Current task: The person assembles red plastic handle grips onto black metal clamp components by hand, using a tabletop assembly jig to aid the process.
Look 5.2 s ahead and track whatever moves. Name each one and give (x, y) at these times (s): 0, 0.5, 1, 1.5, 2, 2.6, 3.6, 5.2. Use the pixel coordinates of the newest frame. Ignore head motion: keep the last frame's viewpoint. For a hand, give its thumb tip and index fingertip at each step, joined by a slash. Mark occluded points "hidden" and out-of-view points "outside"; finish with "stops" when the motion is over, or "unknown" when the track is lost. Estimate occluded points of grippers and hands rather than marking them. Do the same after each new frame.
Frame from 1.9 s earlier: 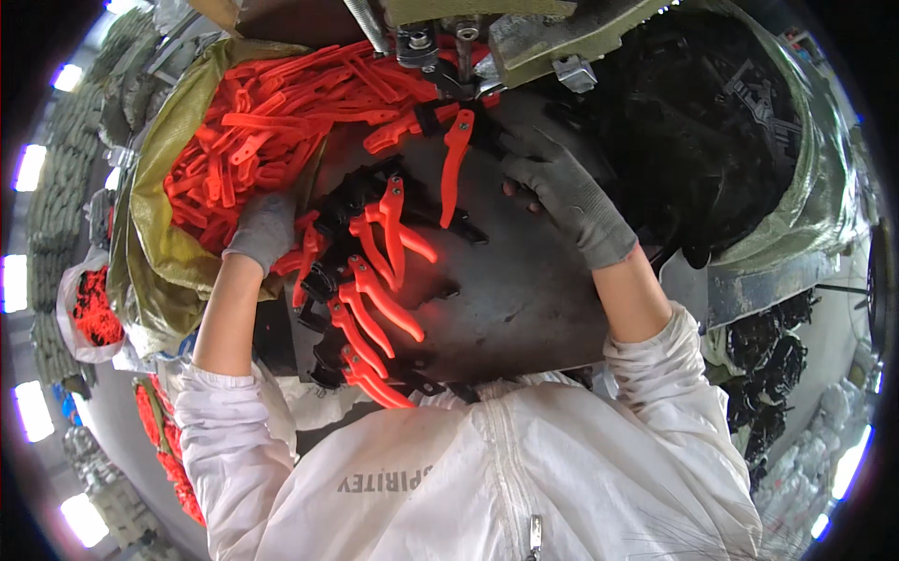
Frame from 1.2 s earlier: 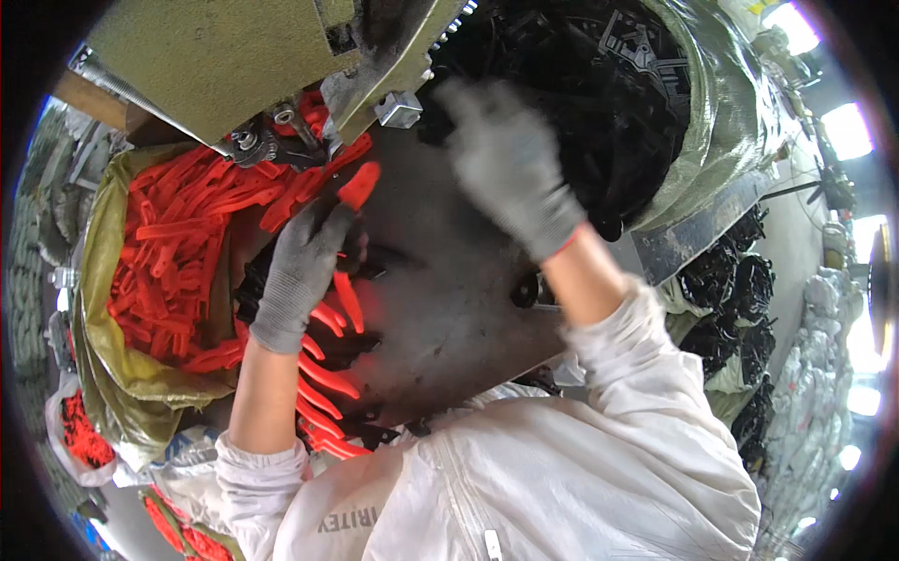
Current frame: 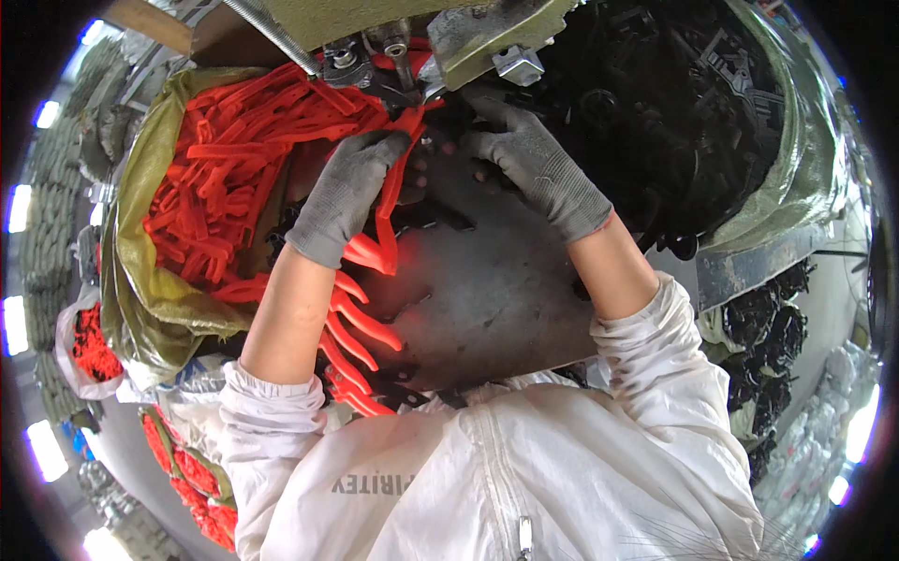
bunch of red and black clamp assemblies: (357, 323) (357, 323) (357, 323) (357, 323) (357, 323) (357, 323) (357, 323) (307, 282)
red plastic handle grip: (398, 161) (412, 162) (422, 165) (414, 168) (444, 158) (410, 248) (410, 248) hidden
black clamp body: (449, 115) (438, 134) (428, 139) (436, 137) (465, 138) (437, 240) (437, 240) hidden
red plastic handle grip: hidden hidden (265, 286) (229, 206) (472, 192) (445, 149) (409, 155) (397, 208)
black clamp body: hidden hidden hidden hidden hidden hidden (469, 109) (373, 154)
left hand: (407, 136)/(420, 144) (407, 146)/(408, 154) (245, 294)/(246, 271) (242, 231)/(225, 211) (449, 221)/(449, 205) (443, 155)/(445, 155) (420, 135)/(430, 144) (317, 361)/(298, 338)
right hand: (463, 142)/(451, 110) (451, 147)/(441, 135) (458, 146)/(459, 147) (456, 153)/(460, 159) (465, 156)/(458, 154) (451, 198)/(447, 177) (484, 122)/(481, 92) (439, 196)/(424, 169)

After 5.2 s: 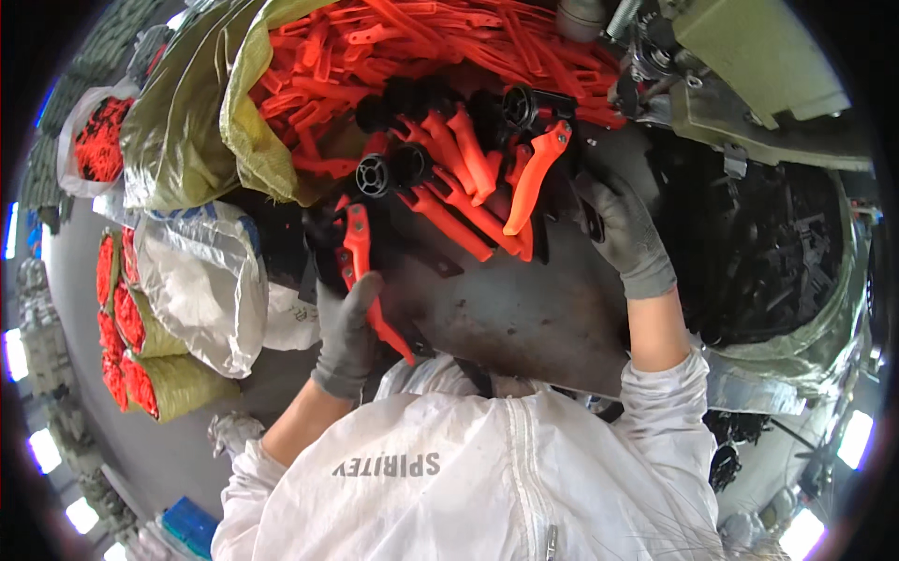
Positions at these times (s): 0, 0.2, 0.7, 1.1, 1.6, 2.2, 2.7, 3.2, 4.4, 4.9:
bunch of red and black clamp assemblies: (435, 189) (420, 169) (407, 123) (394, 172) (167, 323) (221, 295) hidden hidden hidden hidden
red plastic handle grip: (535, 177) (476, 137) (506, 106) (571, 166) hidden hidden hidden hidden hidden hidden
black clamp body: (545, 119) (493, 73) (474, 44) hidden hidden hidden hidden hidden hidden hidden
red plastic handle grip: hidden hidden hidden hidden hidden hidden (361, 154) (539, 138) (574, 152) (584, 165)
black clamp body: hidden hidden hidden hidden hidden hidden (661, 319) (706, 206) (647, 154) (637, 155)
left hand: (375, 276)/(359, 241) (366, 252)/(379, 230) (406, 183)/(407, 170) (390, 326)/(368, 270) (170, 337)/(181, 313) (205, 314)/(202, 305) (315, 170)/(323, 142) (539, 137)/(533, 140) (559, 112)/(553, 87) (482, 122)/(483, 91)
right hand: (581, 191)/(579, 161) (522, 165)/(519, 119) (473, 135)/(485, 92) (482, 203)/(457, 188) (201, 328)/(189, 281) (272, 352)/(253, 334) (574, 343)/(576, 309) (677, 247)/(702, 215) (611, 161)/(606, 144) (605, 172)/(599, 158)

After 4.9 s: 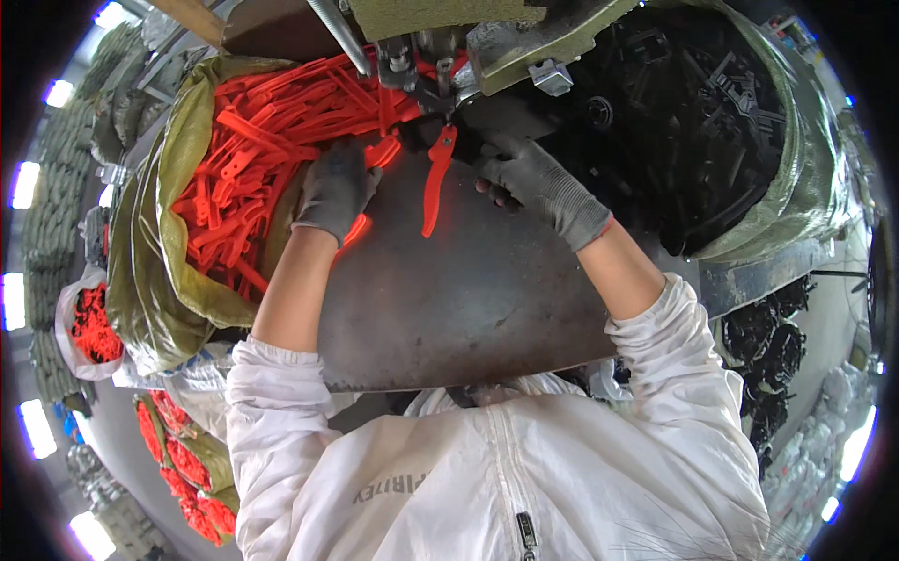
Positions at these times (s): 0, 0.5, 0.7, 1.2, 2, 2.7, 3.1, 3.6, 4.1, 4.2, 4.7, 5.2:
red plastic handle grip: (437, 178) (420, 298) stops
black clamp body: (466, 143) (464, 210) (463, 245) stops
red plastic handle grip: (379, 154) (471, 186) (431, 198) (435, 162) (442, 166) (453, 178) (450, 175) (441, 219) (429, 277) stops
black clamp body: hidden hidden (633, 146) (525, 110) (474, 143) (479, 146) (477, 145) (460, 193) (443, 242) stops
red plastic handle grip: hidden hidden hidden hidden hidden (306, 148) (262, 187) (528, 244) (420, 167) (409, 171) (443, 151) (443, 165)
black clamp body: hidden hidden hidden hidden hidden hidden hidden hidden (606, 171) (604, 168) (501, 123) (472, 143)
left hand: (373, 175)/(360, 147) (450, 209)/(441, 173) (442, 211)/(426, 194) (427, 143)/(434, 134) (400, 156)/(400, 146) (262, 177)/(286, 164) (280, 223)/(341, 161) (513, 249)/(514, 222) (419, 196)/(425, 191) (405, 180)/(419, 180) (441, 138)/(455, 153) (318, 194)/(322, 175)
right hand: (479, 164)/(474, 152) (508, 179)/(501, 150) (636, 163)/(646, 131) (532, 126)/(532, 100) (473, 161)/(472, 153) (482, 165)/(480, 159) (482, 169)/(476, 160) (555, 188)/(545, 153) (633, 187)/(639, 157) (630, 183)/(632, 152) (513, 126)/(504, 109) (482, 157)/(473, 143)

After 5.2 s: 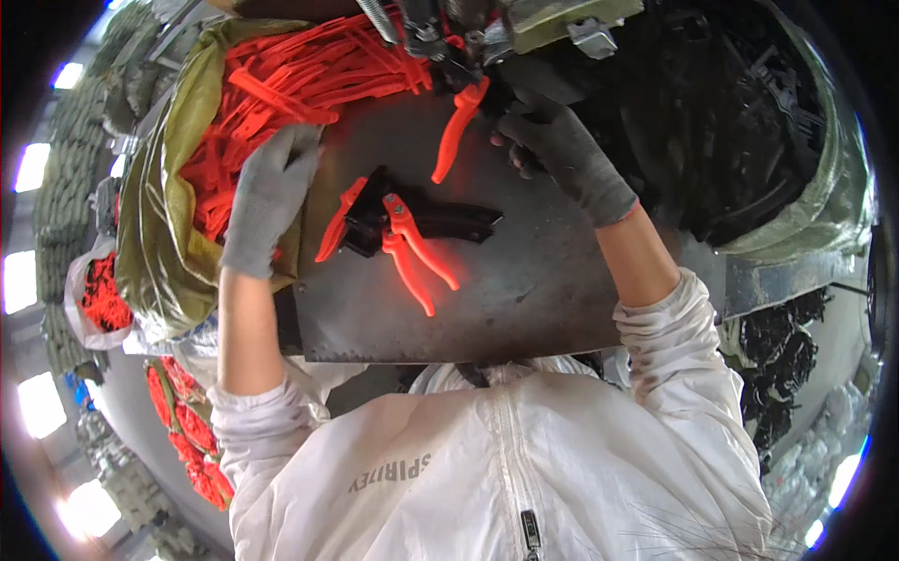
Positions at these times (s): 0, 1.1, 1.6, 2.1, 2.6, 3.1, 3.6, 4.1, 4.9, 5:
red plastic handle grip: (458, 129) hidden (384, 240) stops
black clamp body: (492, 105) (430, 222) (430, 222) (430, 222) (430, 222) (430, 222) hidden hidden hidden hidden
red plastic handle grip: hidden (467, 126) (464, 109) (457, 110) (469, 131) (456, 143) (423, 196) (393, 247) stops
black clamp body: hidden hidden (519, 78) (495, 85) (494, 103) (493, 105) (463, 164) (436, 223) stops
red plastic handle grip: hidden hidden hidden hidden hidden (314, 146) (499, 128) (461, 121) (452, 129) (460, 128)
black clamp body: hidden hidden hidden hidden hidden hidden hidden (548, 84) (490, 96) (496, 98)
left hand: (319, 162)/(324, 141) (463, 158)/(465, 150) (456, 96)/(471, 107) (462, 95)/(475, 111) (320, 125)/(324, 102) (309, 170)/(298, 140) (489, 166)/(485, 152) (466, 105)/(479, 112) (445, 131)/(448, 131) (355, 105)/(364, 82)
right hand: (502, 122)/(492, 108) (559, 115)/(538, 96) (539, 102)/(535, 59) (505, 118)/(508, 65) (510, 127)/(507, 98) (507, 133)/(503, 109) (537, 161)/(520, 139) (571, 117)/(575, 85) (503, 122)/(500, 92) (506, 124)/(503, 98)

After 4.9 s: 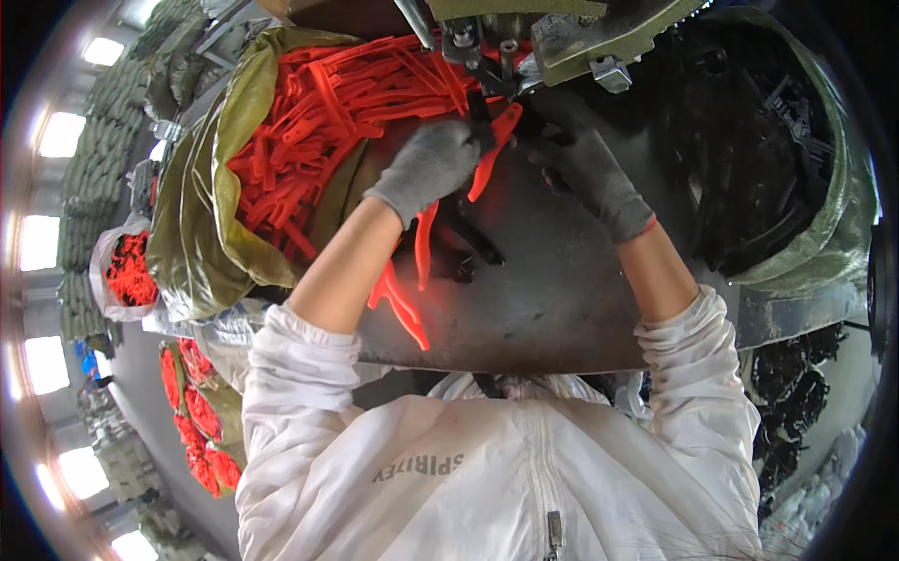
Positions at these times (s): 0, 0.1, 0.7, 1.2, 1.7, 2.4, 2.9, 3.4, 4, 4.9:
red plastic handle grip: (492, 150) (499, 150) (508, 168) (449, 233) stops
black clamp body: (528, 123) (534, 125) (534, 137) (486, 216) (486, 216) (486, 216) (486, 216) (486, 216) hidden hidden
red plastic handle grip: hidden hidden (343, 102) (508, 159) (476, 141) (492, 147) (494, 144) (499, 165) (428, 216) (428, 216)
black clamp body: hidden hidden hidden hidden (733, 153) (530, 124) (534, 118) (531, 138) (508, 168) (472, 217)
red plastic handle grip: hidden hidden hidden hidden hidden hidden hidden (431, 137) (462, 140) (500, 149)
black clamp body: hidden hidden hidden hidden hidden hidden hidden hidden (725, 171) (535, 126)
red plastic handle grip: hidden hidden hidden hidden hidden hidden hidden (399, 125) (434, 122) (422, 104)
left hand: (486, 152)/(488, 152) (406, 120)/(415, 100) (333, 115)/(323, 95) (506, 179)/(507, 166) (469, 147)/(477, 162) (502, 163)/(508, 148) (401, 116)/(405, 91) (435, 169)/(423, 151) (475, 146)/(471, 149) (429, 122)/(410, 117)
right hand: (537, 148)/(537, 121) (540, 150)/(539, 126) (544, 161)/(539, 137) (596, 173)/(617, 135) (708, 180)/(739, 154) (531, 148)/(535, 136) (537, 146)/(536, 135) (538, 160)/(536, 139) (718, 200)/(740, 169) (541, 153)/(540, 148)

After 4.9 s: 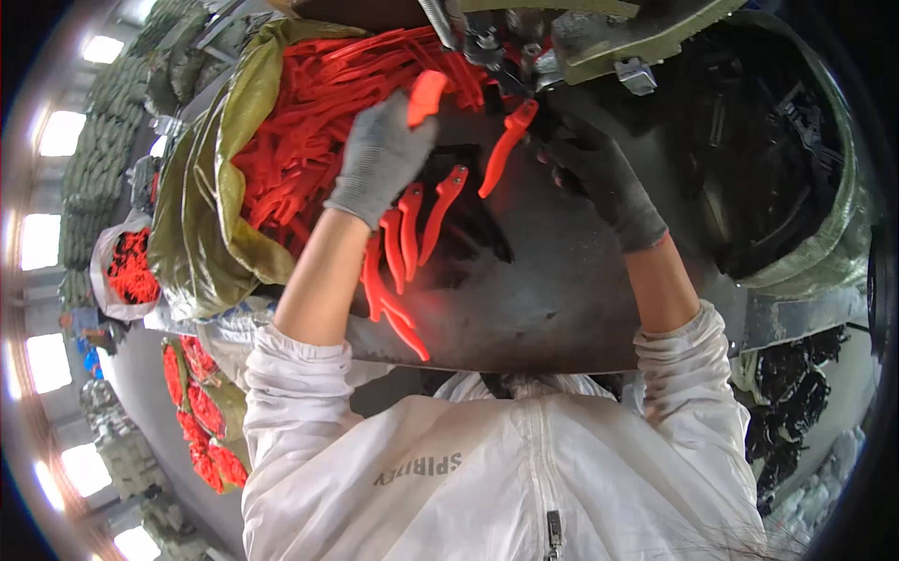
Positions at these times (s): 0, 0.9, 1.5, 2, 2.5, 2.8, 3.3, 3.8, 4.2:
red plastic handle grip: (506, 147) (491, 164) hidden hidden (436, 213) (436, 213) (436, 213) hidden hidden
black clamp body: (542, 123) (533, 138) (480, 221) (480, 221) (480, 221) (480, 221) (480, 221) hidden hidden
red plastic handle grip: (424, 101) (430, 140) (476, 130) (496, 140) (505, 146) (500, 145) (514, 168) (465, 246) (465, 246)
black clamp body: hidden hidden (712, 133) (551, 112) (538, 124) (534, 122) (537, 140) (475, 237) (475, 237)
red plastic handle grip: hidden hidden hidden hidden hidden hidden hidden (531, 154) (487, 144)
left hand: (432, 120)/(412, 114) (445, 158)/(447, 153) (495, 144)/(490, 158) (506, 115)/(516, 131) (416, 102)/(415, 102) (328, 106)/(312, 105) (306, 127)/(296, 102) (523, 167)/(520, 173) (488, 142)/(492, 151)
right hand: (550, 152)/(548, 146) (544, 164)/(541, 158) (704, 146)/(735, 118) (574, 133)/(565, 101) (551, 149)/(545, 125) (550, 148)/(545, 127) (553, 167)/(549, 161) (601, 210)/(596, 183) (753, 214)/(743, 186)

